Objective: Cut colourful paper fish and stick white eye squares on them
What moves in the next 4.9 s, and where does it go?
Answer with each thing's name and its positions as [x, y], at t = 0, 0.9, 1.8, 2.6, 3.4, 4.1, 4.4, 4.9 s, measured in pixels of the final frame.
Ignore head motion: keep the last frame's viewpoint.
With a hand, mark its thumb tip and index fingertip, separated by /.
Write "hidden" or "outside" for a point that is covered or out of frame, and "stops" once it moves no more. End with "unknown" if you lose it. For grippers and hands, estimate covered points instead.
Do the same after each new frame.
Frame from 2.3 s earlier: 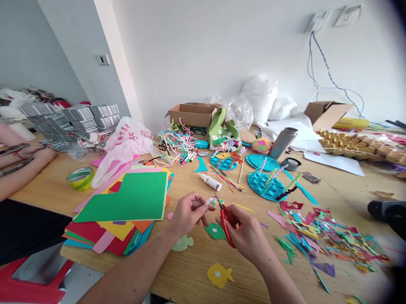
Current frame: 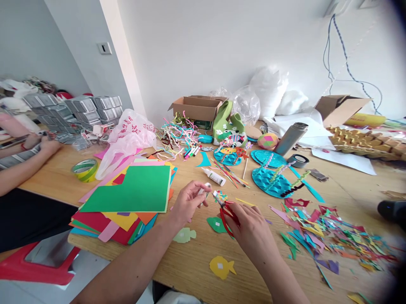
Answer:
red-handled scissors: [225, 215] [229, 253] outside outside stops
small white tape square: [208, 186] hidden [218, 208] [226, 210] hidden hidden hidden hidden
left hand: [208, 194]/[207, 190] [208, 201]/[205, 202] [217, 213]/[216, 211] [218, 214]/[223, 207] [210, 200]/[214, 188] [212, 202]/[215, 190] [213, 204]/[217, 191] [213, 204]/[218, 193]
right hand: [225, 212]/[226, 214] [228, 243]/[235, 249] [286, 261]/[282, 261] [227, 212]/[231, 218] [251, 227]/[256, 230] [263, 227]/[263, 219] [266, 235]/[257, 218] [261, 226]/[254, 213]

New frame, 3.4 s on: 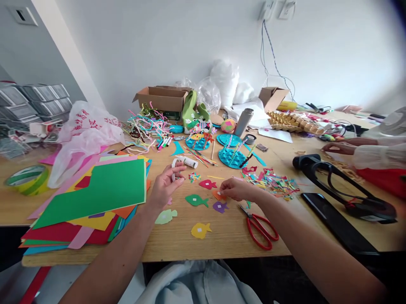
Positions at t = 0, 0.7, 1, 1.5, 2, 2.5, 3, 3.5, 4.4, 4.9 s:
orange paper fish: [218, 196] [218, 196] [218, 196] [218, 196] [214, 192] [200, 185] [188, 186] [183, 183] stops
left hand: [185, 179]/[187, 169] [186, 180]/[188, 169] [187, 181]/[189, 170] [188, 181]/[191, 171] [189, 182]/[191, 172] [194, 186]/[194, 174] [189, 180]/[190, 183] [187, 178]/[187, 181] [187, 178]/[189, 184] [186, 179]/[189, 185]
right hand: [220, 194]/[224, 195] [228, 192]/[228, 186] [231, 197]/[224, 187] [227, 192]/[221, 184] [220, 194]/[217, 181] [201, 186]/[206, 172] [191, 177]/[198, 167] [190, 182]/[190, 184] [192, 182]/[192, 187] [191, 180]/[193, 188]

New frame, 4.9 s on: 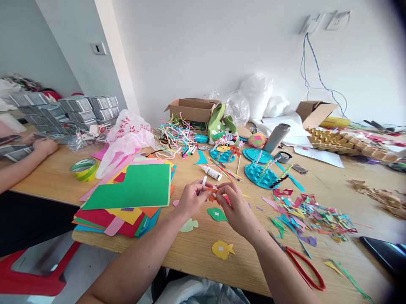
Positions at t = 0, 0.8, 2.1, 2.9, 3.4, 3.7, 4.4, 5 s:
white tape roll: [204, 182] [205, 183] [200, 176] [196, 176] [186, 173] [181, 173] [211, 179] [211, 181]
orange paper fish: [213, 195] [214, 195] [212, 188] [207, 184] [242, 186] [240, 190] hidden hidden
left hand: [213, 191]/[214, 197] [213, 193]/[215, 198] [211, 187]/[210, 192] [209, 184]/[207, 188] [199, 177]/[199, 174] [193, 174]/[195, 170] [212, 187]/[207, 167] [213, 189]/[214, 177]
right hand: [218, 192]/[219, 201] [220, 194]/[217, 199] [238, 162]/[245, 142] [209, 185]/[207, 180] [242, 184]/[241, 180] [241, 187]/[239, 186] [217, 183]/[216, 185] [219, 188]/[215, 189]

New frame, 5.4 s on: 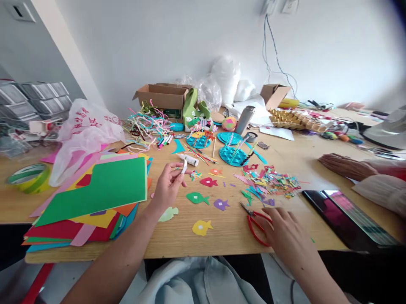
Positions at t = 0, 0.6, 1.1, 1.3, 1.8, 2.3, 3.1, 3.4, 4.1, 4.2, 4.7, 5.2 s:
red-handled scissors: [257, 224] [236, 200] [204, 191] [204, 191] [206, 193] [206, 193] [206, 195] [205, 207] [255, 225] [263, 228] stops
white tape roll: [182, 168] [187, 173] [189, 175] [189, 175] [189, 176] [188, 177] [178, 174] [180, 173] [184, 172] [185, 173] [185, 172] [173, 172]
left hand: [186, 174]/[182, 167] [191, 177]/[186, 174] [191, 178]/[190, 175] [191, 179]/[190, 176] [191, 180]/[190, 177] [191, 180]/[190, 178] [190, 182]/[189, 183] [189, 184]/[188, 185] [189, 182]/[192, 180] [191, 184]/[193, 181] [190, 184]/[193, 180] [184, 178]/[186, 169]
right hand: [256, 213]/[257, 211] [236, 204]/[236, 198] [203, 193]/[205, 188] [201, 193]/[204, 190] [203, 193]/[203, 195] [203, 193]/[206, 197] [207, 198]/[206, 192] [204, 207]/[206, 204] [255, 218]/[253, 220] [241, 205]/[238, 205] [191, 180]/[194, 186] [189, 180]/[194, 188]

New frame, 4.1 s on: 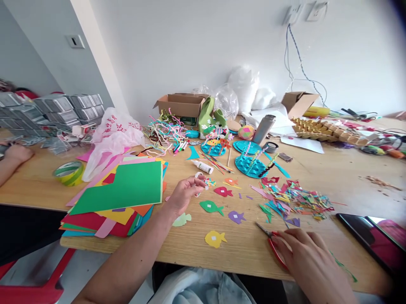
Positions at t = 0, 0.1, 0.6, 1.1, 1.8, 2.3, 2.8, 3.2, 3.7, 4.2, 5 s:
red-handled scissors: [275, 244] [285, 250] stops
white tape roll: [199, 179] [200, 180] [200, 179] [188, 178] [157, 175] [122, 197] [136, 200] [136, 201] [163, 190] [168, 189] [177, 191]
pink paper fish: [168, 198] [168, 198] [168, 198] [168, 198] [168, 198] [168, 198] [168, 198] [171, 204] [176, 201] [185, 200] [194, 201]
small white tape square: [206, 187] [207, 187] [207, 188] [206, 189] [213, 197] hidden hidden hidden hidden [201, 189] [197, 196]
left hand: [204, 189]/[207, 188] [205, 191]/[208, 189] [205, 191]/[208, 188] [199, 184]/[201, 176] [147, 171]/[129, 139] [139, 202]/[106, 168] [149, 203]/[136, 177] [154, 200]/[135, 174] [177, 188]/[156, 169] [185, 186]/[167, 169] [192, 189]/[178, 173]
right hand: [275, 236]/[272, 238] [259, 219]/[255, 220] [207, 188]/[209, 194] [205, 187]/[208, 195] [213, 198]/[212, 195] [194, 201]/[189, 184] [185, 203]/[182, 184] [187, 202]/[184, 186] [195, 201]/[195, 178] [202, 194]/[201, 194] [201, 195]/[201, 202]

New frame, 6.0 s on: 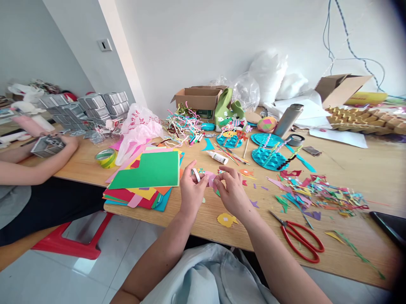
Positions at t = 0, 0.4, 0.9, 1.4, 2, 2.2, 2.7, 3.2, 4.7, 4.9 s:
white tape roll: [196, 176] [198, 177] [200, 178] [197, 177] [173, 167] [157, 171] [148, 179] [154, 180] hidden hidden
pink paper fish: [211, 179] [212, 177] [214, 177] [212, 174] [242, 166] [226, 175] [197, 187] stops
small white tape square: [213, 180] hidden hidden hidden hidden hidden [197, 187] stops
left hand: [211, 173]/[197, 161] [217, 176]/[200, 160] [217, 177]/[200, 159] [214, 174]/[194, 157] [191, 168]/[171, 150] [173, 170]/[153, 153] [162, 184]/[146, 163] [165, 186]/[152, 165] [180, 144]/[180, 142] [178, 147]/[179, 144]
right hand: [217, 180]/[216, 186] [217, 180]/[217, 184] [217, 178]/[218, 183] [215, 176]/[217, 180] [241, 167]/[246, 171] [228, 175]/[234, 177] [203, 187]/[199, 183] [202, 181]/[197, 180] [305, 234]/[298, 231] [302, 229]/[296, 228]

